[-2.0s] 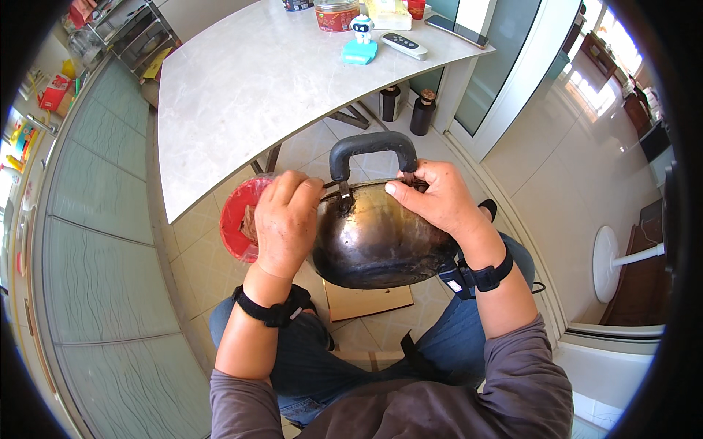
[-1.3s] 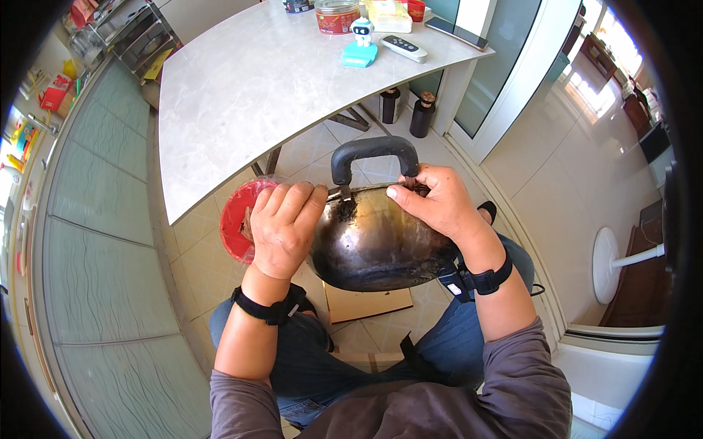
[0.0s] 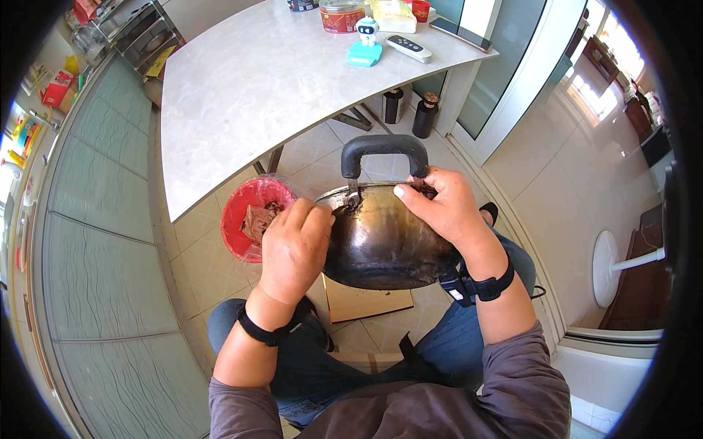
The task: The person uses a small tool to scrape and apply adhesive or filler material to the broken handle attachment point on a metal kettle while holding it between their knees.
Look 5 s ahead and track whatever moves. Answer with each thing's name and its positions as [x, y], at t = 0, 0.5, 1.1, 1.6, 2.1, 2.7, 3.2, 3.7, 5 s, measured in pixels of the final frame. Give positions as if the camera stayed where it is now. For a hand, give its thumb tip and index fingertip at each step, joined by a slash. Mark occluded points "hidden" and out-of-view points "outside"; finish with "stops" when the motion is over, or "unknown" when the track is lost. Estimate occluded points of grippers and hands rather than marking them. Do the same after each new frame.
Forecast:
scorched steel pot with black handles: [387, 235] [383, 240] [378, 243] [376, 245] [377, 248] [370, 243] [374, 241] stops
left hand: [326, 221]/[327, 212] [331, 243]/[340, 222] [337, 250]/[343, 227] [339, 247]/[339, 225] [343, 245]/[339, 231] [320, 231]/[318, 225] [323, 224]/[322, 215] [329, 225]/[329, 213] [323, 208]/[319, 197]
right hand: [398, 192]/[407, 190] [401, 201]/[409, 202] [394, 206]/[403, 205] [384, 211]/[395, 209] [376, 215]/[389, 213] [384, 212]/[393, 206] [396, 205]/[405, 200] [398, 206]/[406, 202] [398, 202]/[400, 198]

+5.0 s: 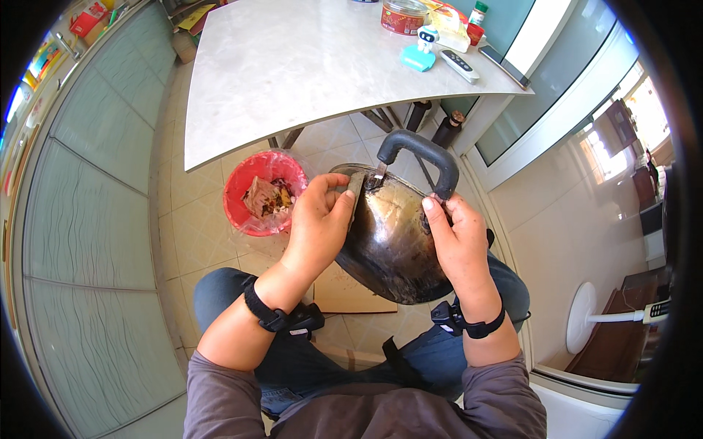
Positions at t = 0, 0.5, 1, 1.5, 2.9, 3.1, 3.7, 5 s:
scorched steel pot with black handles: [394, 233] [397, 232] [398, 232] [398, 231] [375, 242] [377, 243] [369, 249] [356, 260]
small flat metal scraper blade: [355, 188] [359, 185] [360, 183] [357, 183] hidden [354, 181] hidden [312, 193]
left hand: [350, 193]/[346, 181] [353, 191]/[348, 178] [356, 189]/[351, 179] [354, 189]/[346, 174] [335, 184]/[342, 175] [337, 192]/[339, 185] [333, 186]/[330, 178] [308, 208]/[303, 203]
right hand: [427, 203]/[427, 200] [428, 197]/[430, 199] [427, 200]/[427, 201] [428, 198]/[430, 204] [395, 209]/[399, 219] [395, 208]/[401, 219] [388, 213]/[394, 226] [366, 223]/[373, 230]

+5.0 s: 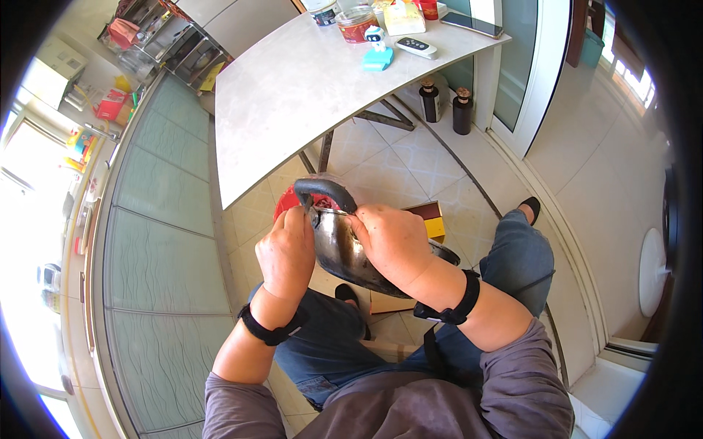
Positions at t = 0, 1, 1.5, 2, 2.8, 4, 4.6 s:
scorched steel pot with black handles: [350, 250] [354, 247] [351, 249] [360, 245] [359, 243] [366, 239] [357, 245]
small flat metal scraper blade: [306, 204] [310, 208] [312, 211] hidden hidden [323, 202] [307, 174]
left hand: [305, 216]/[302, 213] [315, 211]/[310, 210] [307, 219]/[304, 214] [301, 203]/[306, 188] [285, 205]/[291, 195] [317, 216]/[313, 214] [302, 181]/[306, 193]
right hand: [350, 218]/[363, 223] [357, 216]/[372, 222] [357, 214]/[371, 221] [365, 207]/[380, 213] [362, 205]/[376, 211] [372, 202]/[385, 209] [361, 216]/[373, 221]

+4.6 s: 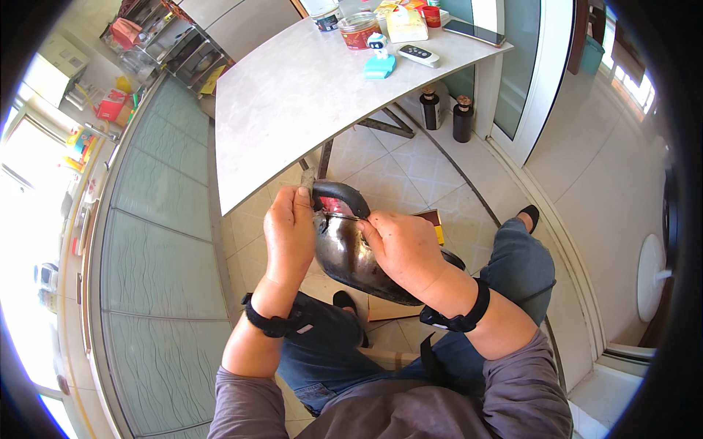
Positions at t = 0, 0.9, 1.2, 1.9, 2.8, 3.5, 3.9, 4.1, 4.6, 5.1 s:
scorched steel pot with black handles: [357, 255] [377, 253] [373, 250] [370, 251] [375, 254] [369, 253] [379, 264] [379, 266] [371, 258] [368, 255]
small flat metal scraper blade: [308, 182] [346, 180] [325, 186] [316, 174] [319, 172] [307, 174] [335, 183] [343, 192] [321, 184] [312, 196]
left hand: [303, 189]/[306, 201] [346, 191]/[340, 195] [332, 193]/[330, 206] [316, 183]/[323, 191] [335, 183]/[322, 184] [319, 185]/[311, 190] [343, 193]/[335, 199] [348, 200]/[338, 208] [333, 197]/[324, 203] [325, 194]/[318, 191]
right hand: [361, 225]/[373, 231] [376, 210]/[387, 219] [379, 213]/[391, 223] [378, 211]/[393, 221] [378, 212]/[392, 223] [375, 216]/[390, 227] [373, 217]/[386, 226] stops

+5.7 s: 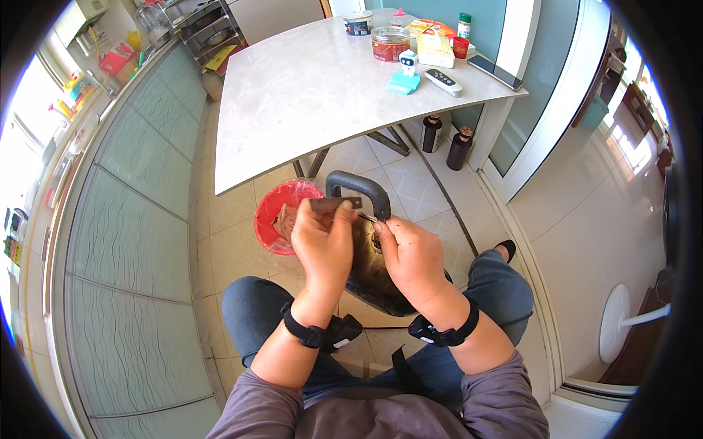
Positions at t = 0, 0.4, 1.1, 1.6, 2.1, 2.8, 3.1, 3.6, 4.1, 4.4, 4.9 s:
scorched steel pot with black handles: [370, 263] [376, 272] [365, 261] [370, 270] [370, 259] [373, 266] [378, 276] [376, 273] [381, 287] [378, 263] [379, 232]
small flat metal scraper blade: [335, 204] [347, 211] [313, 198] [337, 207] [341, 201] [341, 203] [363, 207] [344, 200] [368, 210] [369, 209] hidden
left hand: [347, 202]/[340, 205] [357, 206]/[349, 207] [325, 198]/[318, 204] [346, 206]/[337, 210] [334, 207]/[352, 212] [336, 198]/[349, 201] [359, 207]/[373, 212] [337, 203]/[346, 207] [366, 211]/[377, 221] [360, 214]/[368, 225] [331, 181]/[337, 176]
right hand: [378, 225]/[385, 237] [377, 226]/[386, 239] [377, 227]/[385, 237] [375, 229]/[384, 239] [386, 221]/[396, 232] [384, 224]/[396, 235] [381, 227]/[393, 236] [382, 227]/[393, 237] [382, 228]/[393, 238] [389, 214]/[399, 226] [387, 177]/[388, 184]

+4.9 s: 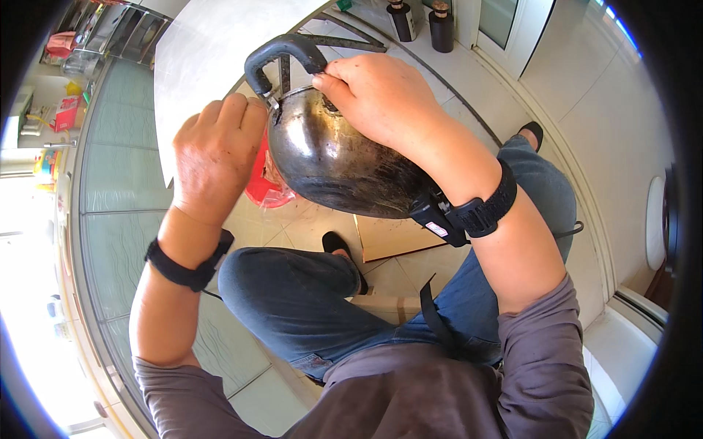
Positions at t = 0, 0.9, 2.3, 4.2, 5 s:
scorched steel pot with black handles: [343, 156] [345, 157] [342, 164] [328, 178] [327, 181]
left hand: [250, 118]/[252, 110] [225, 92]/[240, 80] [213, 107]/[223, 94] [244, 139]/[242, 140] [250, 155]/[252, 155]
right hand: [321, 81]/[333, 90] [312, 81]/[323, 90] [319, 89]/[338, 98] [313, 114]/[331, 124] [313, 120]/[333, 131]

